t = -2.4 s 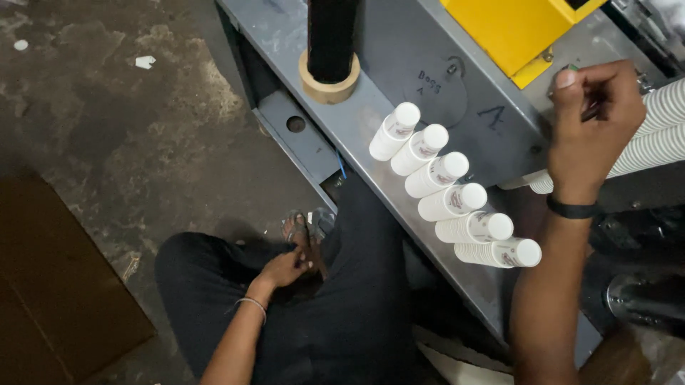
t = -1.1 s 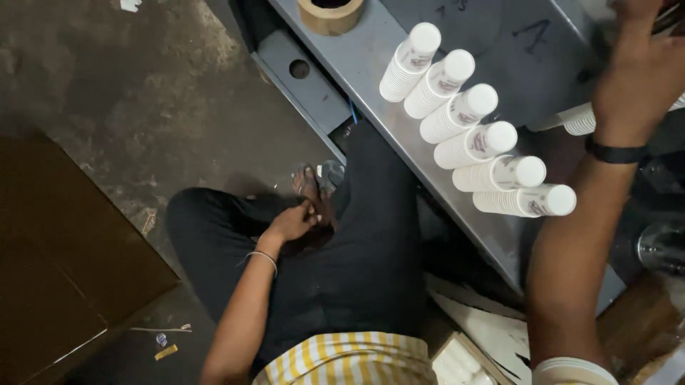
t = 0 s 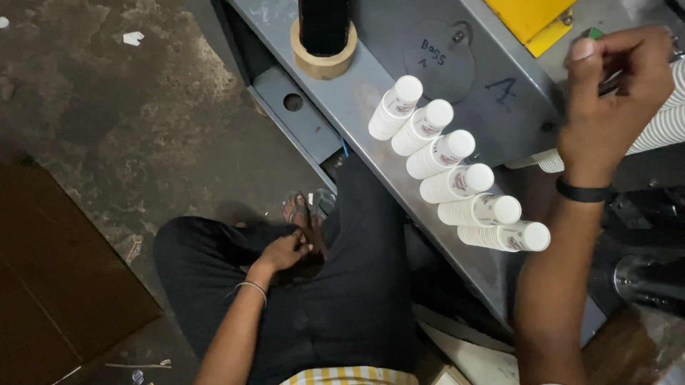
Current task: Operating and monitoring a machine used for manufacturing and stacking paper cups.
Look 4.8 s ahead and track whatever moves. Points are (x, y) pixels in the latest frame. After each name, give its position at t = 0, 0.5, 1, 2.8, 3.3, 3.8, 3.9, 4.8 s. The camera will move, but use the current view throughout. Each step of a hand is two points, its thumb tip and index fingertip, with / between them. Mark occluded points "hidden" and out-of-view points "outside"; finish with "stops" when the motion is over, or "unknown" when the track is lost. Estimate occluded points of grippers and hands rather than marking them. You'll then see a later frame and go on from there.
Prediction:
right hand: (581, 63)/(590, 66) (595, 71)/(592, 67) (591, 59)/(583, 66) (565, 69)/(574, 78) (565, 67)/(572, 78) (562, 70)/(572, 79) (560, 71)/(570, 80) (573, 60)/(584, 72)

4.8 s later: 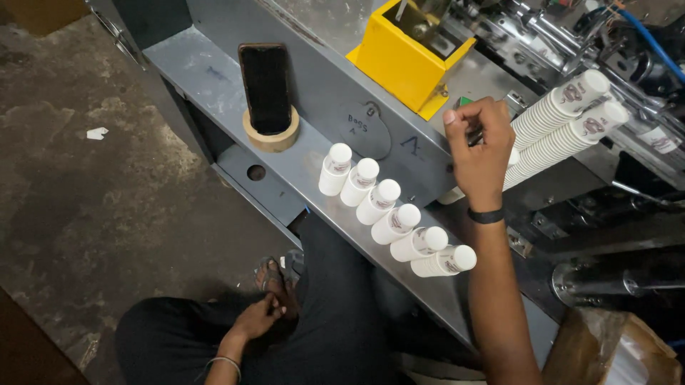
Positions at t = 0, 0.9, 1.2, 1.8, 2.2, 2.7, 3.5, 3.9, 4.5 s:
right hand: (447, 113)/(459, 121) (455, 122)/(466, 125) (464, 120)/(471, 118) (452, 114)/(460, 121) (448, 111)/(460, 122) (454, 110)/(463, 119) (451, 108)/(462, 120) (455, 115)/(463, 119) (453, 116)/(462, 118)

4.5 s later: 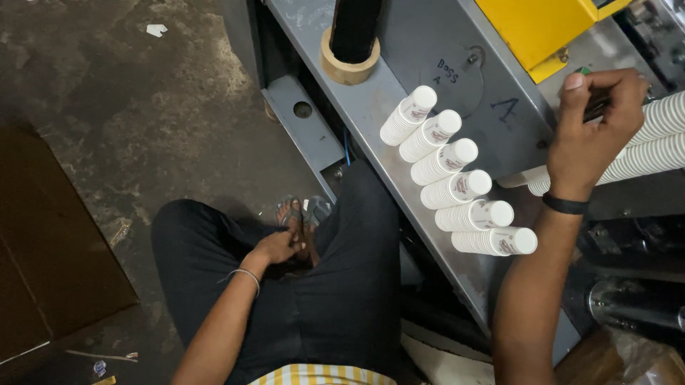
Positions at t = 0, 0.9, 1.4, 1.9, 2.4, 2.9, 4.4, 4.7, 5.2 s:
right hand: (572, 89)/(577, 96) (574, 95)/(581, 99) (593, 99)/(589, 92) (571, 92)/(578, 96) (567, 95)/(576, 98) (567, 92)/(573, 96) (577, 91)/(581, 89) (579, 92)/(579, 91) (593, 102)/(589, 82)

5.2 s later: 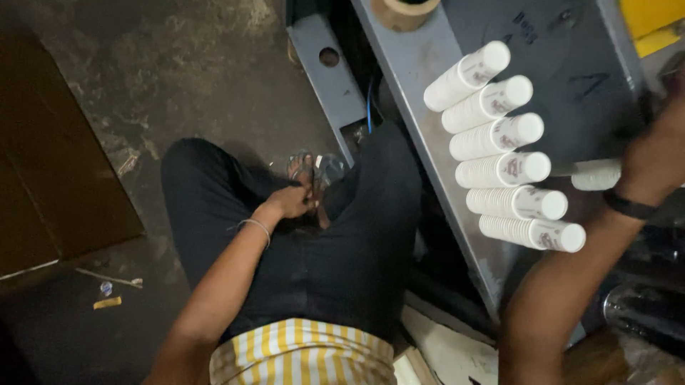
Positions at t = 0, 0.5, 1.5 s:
right hand: (679, 95)/(679, 72) (667, 92)/(669, 71) (673, 85)/(671, 84)

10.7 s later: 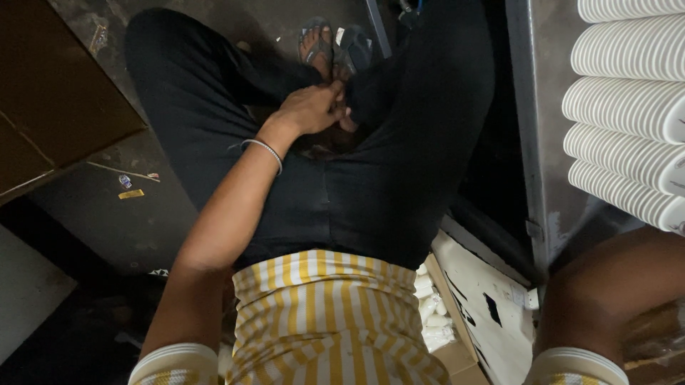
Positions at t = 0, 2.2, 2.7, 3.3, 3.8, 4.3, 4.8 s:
left hand: (348, 111)/(338, 97) (340, 111)/(332, 96) (328, 117)/(325, 102) (323, 119)/(318, 102) (324, 123)/(316, 113) (321, 125)/(315, 114) (314, 129)/(309, 111)

